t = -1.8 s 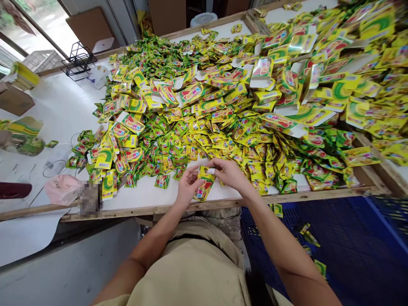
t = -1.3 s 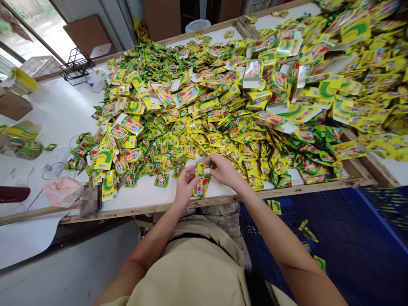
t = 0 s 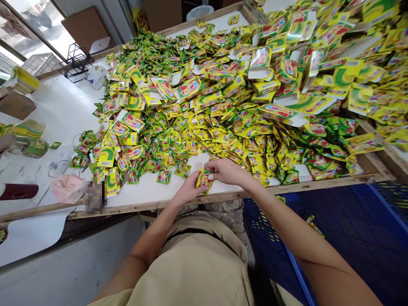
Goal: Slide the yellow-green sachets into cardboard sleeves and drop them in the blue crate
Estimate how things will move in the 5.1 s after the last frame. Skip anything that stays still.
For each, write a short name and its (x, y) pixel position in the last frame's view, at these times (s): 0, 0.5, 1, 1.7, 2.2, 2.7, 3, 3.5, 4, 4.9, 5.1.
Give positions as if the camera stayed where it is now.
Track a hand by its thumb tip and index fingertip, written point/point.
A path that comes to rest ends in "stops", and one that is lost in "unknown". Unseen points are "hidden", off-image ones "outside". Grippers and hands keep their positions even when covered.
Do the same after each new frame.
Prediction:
left hand: (211, 188)/(207, 178) (209, 187)/(205, 181) (210, 188)/(205, 182) (211, 188)/(206, 182) (209, 181)/(203, 176) (204, 170)/(205, 169) (200, 169)/(199, 169) (201, 173)/(198, 170) stops
right hand: (213, 176)/(213, 176) (213, 179)/(212, 177) (213, 180)/(210, 177) (213, 181)/(209, 181) (211, 169)/(206, 162) (209, 174)/(208, 170) (208, 171)/(208, 171) (203, 175)/(204, 172) (207, 174)/(207, 172) (209, 175)/(205, 173) (207, 172)/(207, 173)

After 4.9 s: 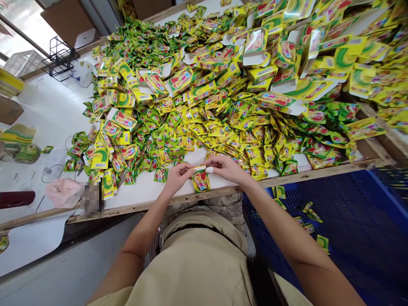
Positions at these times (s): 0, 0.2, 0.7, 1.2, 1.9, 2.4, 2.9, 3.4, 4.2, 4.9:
left hand: (197, 170)/(197, 169) (197, 171)/(197, 169) (199, 171)/(197, 170) (199, 169)/(197, 170) (201, 170)/(197, 171) (201, 177)/(198, 171) (201, 175)/(198, 171) (201, 175)/(198, 173) (201, 174)/(196, 170) (205, 174)/(203, 167)
right hand: (205, 172)/(202, 169) (204, 168)/(204, 169) (205, 169)/(204, 168) (206, 167)/(205, 168) (206, 168)/(205, 168) (207, 172)/(206, 171) (206, 175)/(203, 171) (207, 175)/(202, 172) (204, 174)/(201, 171) (213, 182)/(204, 176)

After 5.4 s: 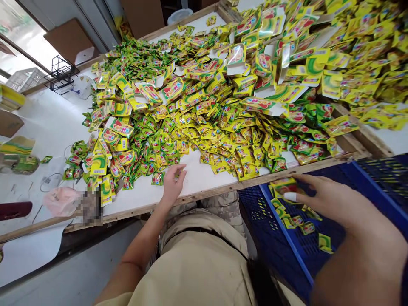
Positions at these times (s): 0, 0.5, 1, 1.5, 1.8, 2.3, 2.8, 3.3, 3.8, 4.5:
bunch of green and yellow sachets: hidden hidden (199, 172) (200, 173) (204, 173) (199, 166) (194, 165) (200, 162) (203, 167) (197, 165)
left hand: (187, 171)/(187, 165) (177, 156)/(171, 149) (206, 173)/(199, 173) (189, 163)/(189, 164) (175, 155)/(172, 153) (191, 166)/(193, 166) (187, 158)/(186, 160) (197, 161)/(189, 153) (195, 169)/(203, 172) (200, 165)/(192, 153)
right hand: (284, 188)/(285, 175) (210, 160)/(204, 158) (199, 169)/(204, 169) (199, 161)/(203, 167) (196, 162)/(206, 165) (200, 164)/(202, 164) (198, 160)/(198, 164) (202, 162)/(205, 165) (204, 160)/(201, 159) (207, 166)/(208, 156)

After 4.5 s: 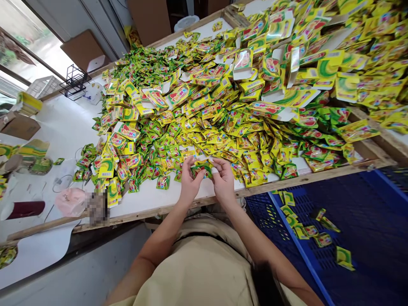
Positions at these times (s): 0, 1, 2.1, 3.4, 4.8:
bunch of green and yellow sachets: (202, 170) (204, 175) hidden (227, 168) (216, 160)
yellow-green cardboard sleeve: (131, 161) hidden (124, 173) (207, 172) (200, 168)
left hand: (205, 170)/(197, 158) (207, 184)/(203, 174) (143, 162)/(132, 158) (208, 181)/(201, 167) (191, 165)/(190, 168)
right hand: (212, 172)/(214, 161) (199, 177)/(204, 173) unknown

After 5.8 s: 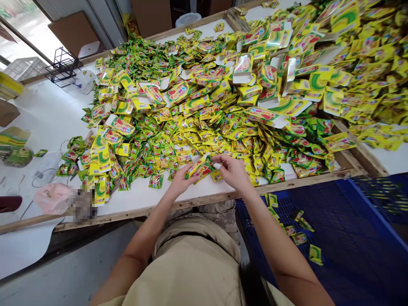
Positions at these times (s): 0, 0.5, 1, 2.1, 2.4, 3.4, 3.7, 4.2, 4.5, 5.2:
bunch of green and yellow sachets: (211, 163) (200, 170) (193, 173) hidden hidden hidden hidden hidden hidden hidden
yellow-green cardboard sleeve: (199, 169) (200, 184) (194, 187) (194, 186) (195, 187) (196, 190) (195, 189) (195, 184) stops
left hand: (201, 177)/(198, 168) (208, 194)/(203, 186) (199, 177)/(197, 176) (195, 171)/(197, 170) (199, 176)/(198, 174) (207, 192)/(201, 179) (203, 193)/(196, 184) (204, 185)/(198, 178) (205, 184)/(200, 177) (192, 173)/(189, 173)
right hand: (216, 166)/(209, 161) (211, 173)/(197, 174) (204, 170)/(193, 171) (204, 176)/(197, 177) (206, 177)/(198, 177) (202, 183)/(200, 185) (204, 183)/(198, 184) (201, 173)/(203, 169) (200, 176)/(200, 169) (193, 171)/(197, 172)

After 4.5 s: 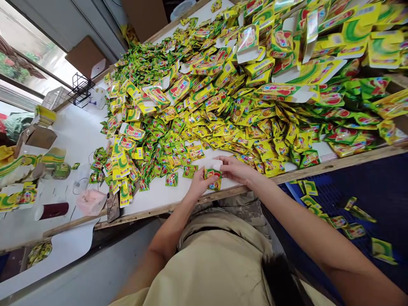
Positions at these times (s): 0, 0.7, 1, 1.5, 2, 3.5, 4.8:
left hand: (220, 177)/(215, 170) (205, 167)/(202, 168) (206, 172)/(206, 169) (207, 167)/(205, 167) (205, 166)/(204, 169) (206, 170)/(208, 169) (212, 177)/(215, 171)
right hand: (214, 170)/(214, 162) (206, 165)/(211, 166) (210, 172)/(209, 170) (207, 168)/(210, 168) (210, 169)/(206, 168) (212, 169)/(210, 170) (217, 174)/(213, 168)

